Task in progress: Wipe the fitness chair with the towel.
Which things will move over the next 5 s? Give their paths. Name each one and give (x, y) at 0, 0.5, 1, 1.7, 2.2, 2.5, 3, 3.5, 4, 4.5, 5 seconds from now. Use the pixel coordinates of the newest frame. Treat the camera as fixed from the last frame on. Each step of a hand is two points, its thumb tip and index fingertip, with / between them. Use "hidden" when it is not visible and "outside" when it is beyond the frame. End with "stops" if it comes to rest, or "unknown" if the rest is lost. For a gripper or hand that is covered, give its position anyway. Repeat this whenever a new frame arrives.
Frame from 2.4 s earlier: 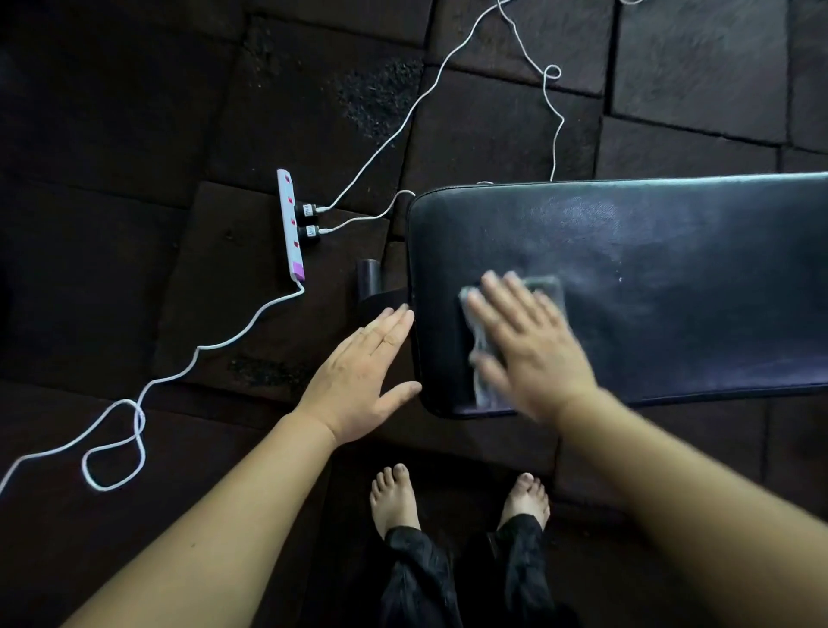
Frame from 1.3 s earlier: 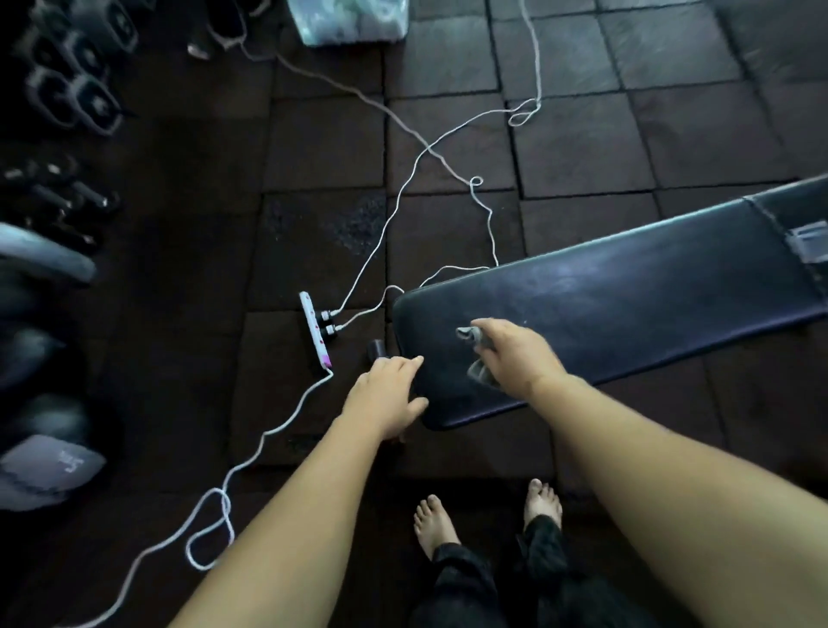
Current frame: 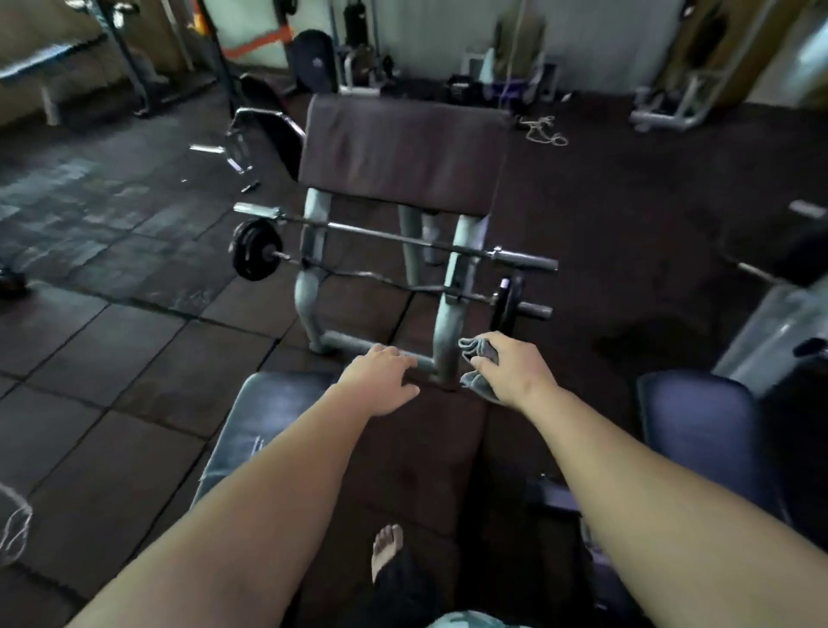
small grey-blue towel: (481, 366) (593, 280) (642, 230) (680, 181) (674, 133) (634, 113) (569, 84) (487, 76) (430, 101) (416, 164) (417, 173)
left hand: (417, 387)/(414, 361) (534, 278)/(539, 263) (589, 229)/(590, 221) (631, 182)/(627, 179) (632, 144)/(622, 142) (598, 129)/(588, 130) (544, 99)/(533, 101) (477, 101)/(465, 106) (441, 132)/(434, 142) (440, 169)/(438, 180) (434, 182)/(433, 193)
right hand: (476, 363)/(471, 349) (591, 272)/(590, 266) (642, 222)/(641, 220) (678, 176)/(676, 174) (672, 129)/(665, 128) (632, 110)/(626, 109) (566, 82)/(561, 82) (486, 75)/(483, 75) (429, 100)/(427, 103) (416, 162)/(412, 168) (427, 174)/(419, 184)

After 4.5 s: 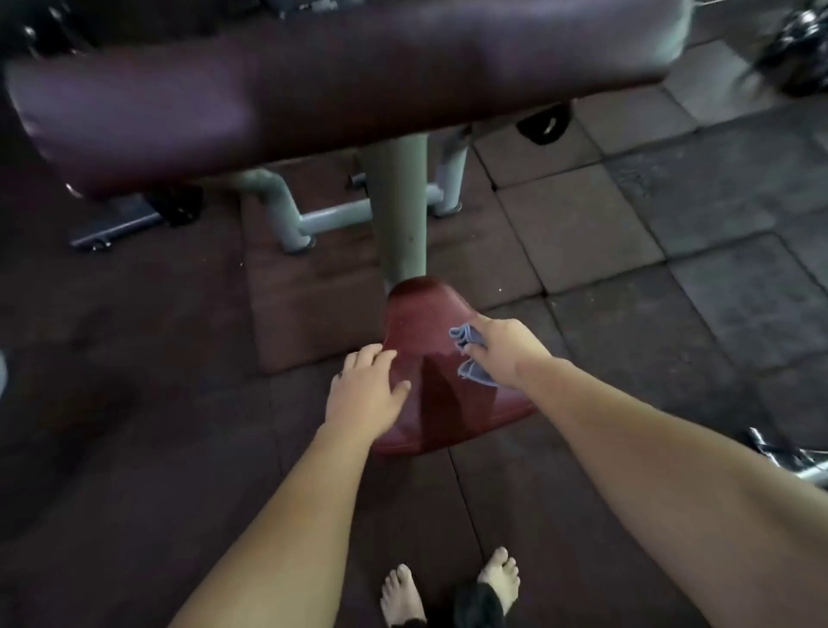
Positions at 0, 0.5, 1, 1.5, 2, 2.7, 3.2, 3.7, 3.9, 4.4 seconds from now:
small grey-blue towel: (474, 355) (473, 372) (451, 354) (450, 345) (477, 380) (487, 365) (464, 357) (427, 298) (440, 339) (424, 310)
left hand: (407, 382)/(393, 351) (415, 371)/(397, 341) (412, 371)/(391, 344) (412, 372)/(390, 346) (411, 373)/(389, 348) (410, 372)/(388, 346) (410, 373)/(389, 348) (410, 372)/(389, 346) (409, 372)/(387, 347) (388, 424)/(366, 387)
right hand: (470, 347)/(472, 338) (444, 380)/(441, 340) (434, 367)/(411, 340) (434, 358)/(417, 318) (458, 389)/(449, 348) (460, 364)/(467, 324) (440, 359)/(443, 319) (404, 299)/(400, 270) (419, 343)/(412, 311) (398, 311)/(398, 280)

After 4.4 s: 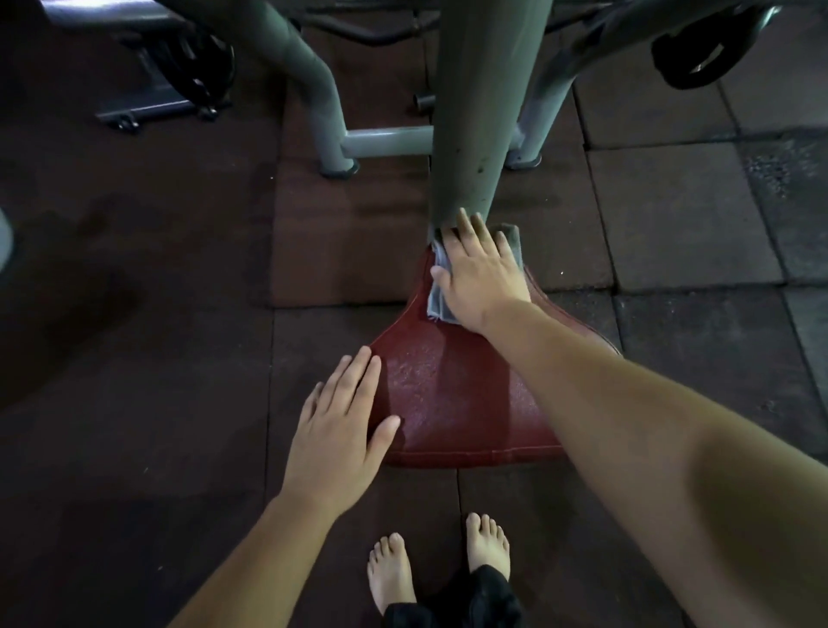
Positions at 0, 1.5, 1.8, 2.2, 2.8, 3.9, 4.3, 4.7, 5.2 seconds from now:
small grey-blue towel: (474, 273) (386, 400) (385, 400) (401, 414) (502, 337) (561, 353) (427, 365) (429, 371) (395, 398)
left hand: (391, 414)/(373, 358) (362, 444)/(336, 378) (364, 446)/(338, 378) (367, 444)/(339, 376) (373, 445)/(343, 369) (373, 444)/(341, 369) (373, 445)/(344, 371) (372, 443)/(343, 370) (367, 443)/(343, 371)
right hand: (438, 266)/(447, 224) (346, 408)/(351, 350) (346, 404)/(347, 351) (367, 428)/(358, 369) (468, 335)/(475, 283) (523, 341)/(545, 295) (382, 364)/(398, 308) (384, 368)/(403, 309) (356, 406)/(361, 346)

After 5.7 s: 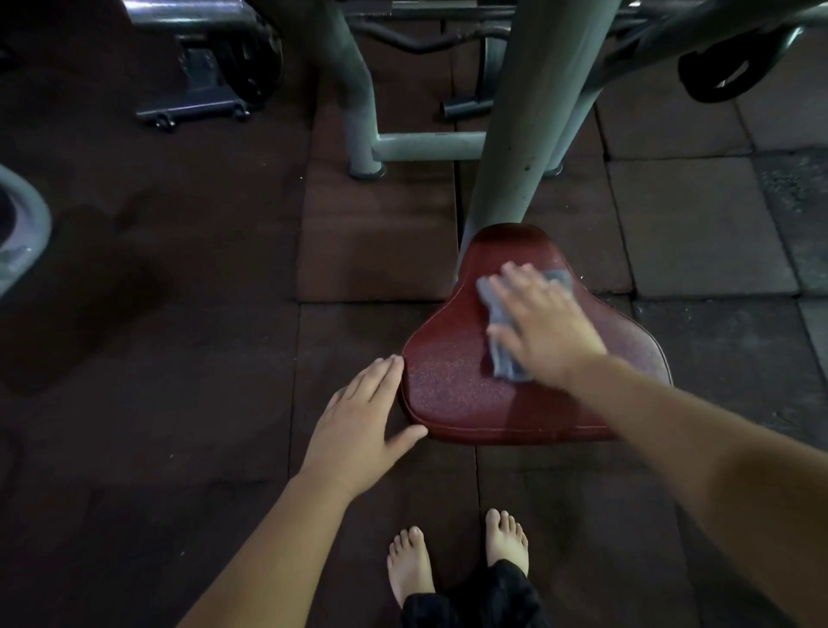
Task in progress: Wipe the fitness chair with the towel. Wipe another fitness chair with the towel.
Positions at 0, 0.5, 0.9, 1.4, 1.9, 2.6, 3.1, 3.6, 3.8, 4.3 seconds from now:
small grey-blue towel: (527, 322) (529, 271) (507, 276) (475, 391) (478, 354) (247, 413) outside outside outside outside
left hand: (425, 419)/(395, 347) (425, 421)/(396, 348) (425, 420)/(396, 347) (422, 421)/(397, 351) (424, 421)/(394, 350) (200, 473)/(141, 369) outside outside outside outside
right hand: (493, 323)/(497, 275) (491, 259)/(517, 222) (470, 278)/(477, 232) (446, 406)/(441, 349) (435, 349)/(450, 300) (243, 407)/(224, 348) outside outside outside outside

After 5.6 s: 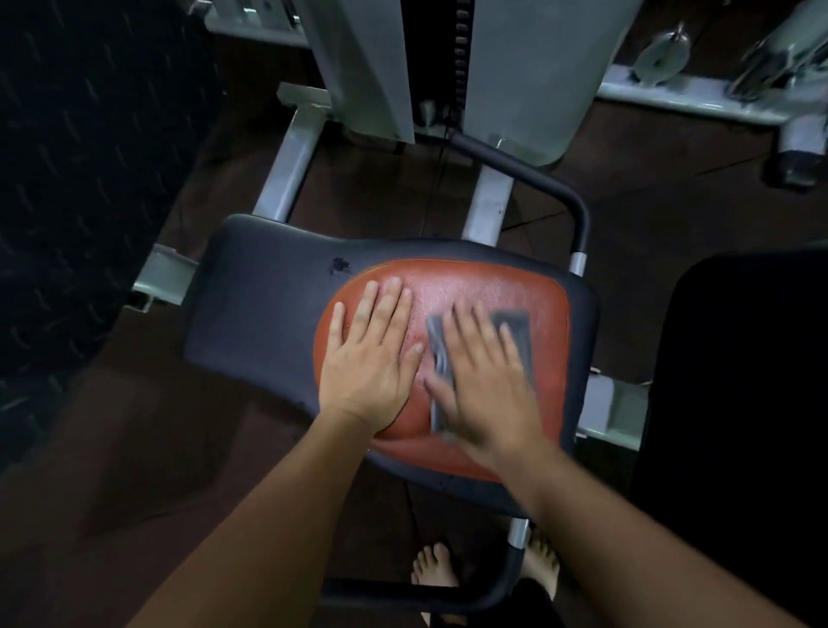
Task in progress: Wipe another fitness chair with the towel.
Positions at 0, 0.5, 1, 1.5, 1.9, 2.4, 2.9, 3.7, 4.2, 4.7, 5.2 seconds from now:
small grey-blue towel: (479, 369) (496, 377) (497, 379) (486, 375) (487, 302) (460, 329) (429, 374) (369, 360) (364, 376) (383, 394) (414, 424)
left hand: (415, 340)/(401, 292) (416, 339)/(400, 291) (415, 341)/(399, 293) (415, 342)/(399, 291) (416, 342)/(400, 293) (373, 397)/(331, 345) (363, 431)/(316, 386) (370, 449)/(317, 409) (384, 456)/(325, 422) (407, 466)/(339, 440) (432, 474)/(354, 450)
right hand: (432, 368)/(453, 310) (454, 374)/(471, 317) (455, 378)/(473, 321) (446, 377)/(459, 318) (448, 301)/(461, 252) (425, 341)/(415, 288) (413, 402)/(374, 362) (347, 389)/(319, 338) (338, 406)/(311, 357) (369, 421)/(329, 385) (410, 454)/(361, 423)

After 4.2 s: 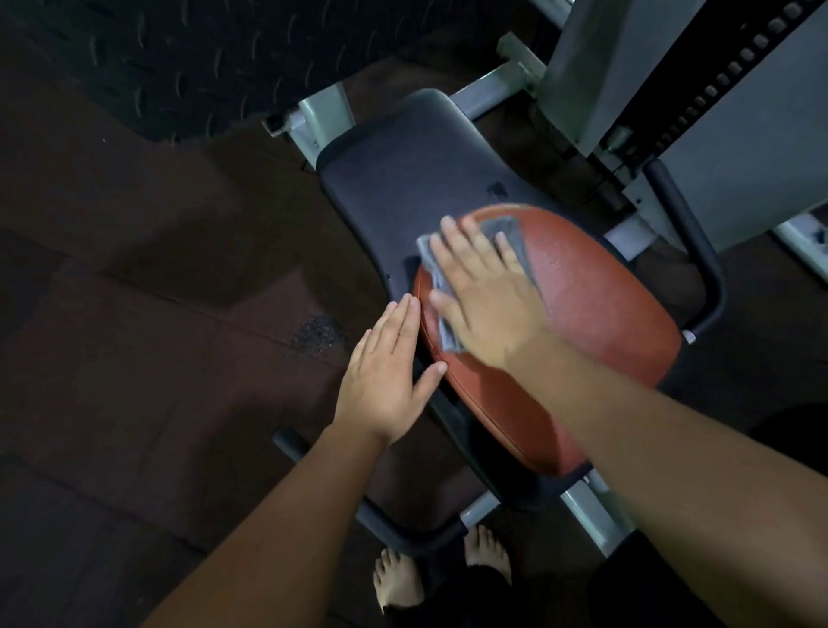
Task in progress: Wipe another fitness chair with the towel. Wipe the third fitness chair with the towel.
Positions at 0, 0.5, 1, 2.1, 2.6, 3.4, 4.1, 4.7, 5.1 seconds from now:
small grey-blue towel: (475, 281) (478, 307) (485, 349) (581, 394) (574, 319) (483, 326) (409, 393) hidden hidden
left hand: (439, 358)/(408, 298) (452, 380)/(410, 319) (467, 401)/(417, 336) (474, 404)/(420, 336) (475, 403)/(414, 322) (464, 406)/(410, 326) (282, 469)/(248, 367) unknown
right hand: (439, 288)/(442, 235) (452, 320)/(439, 268) (464, 371)/(443, 317) (543, 387)/(554, 332) (536, 310)/(555, 258) (448, 339)/(450, 279) (427, 383)/(383, 302) unknown

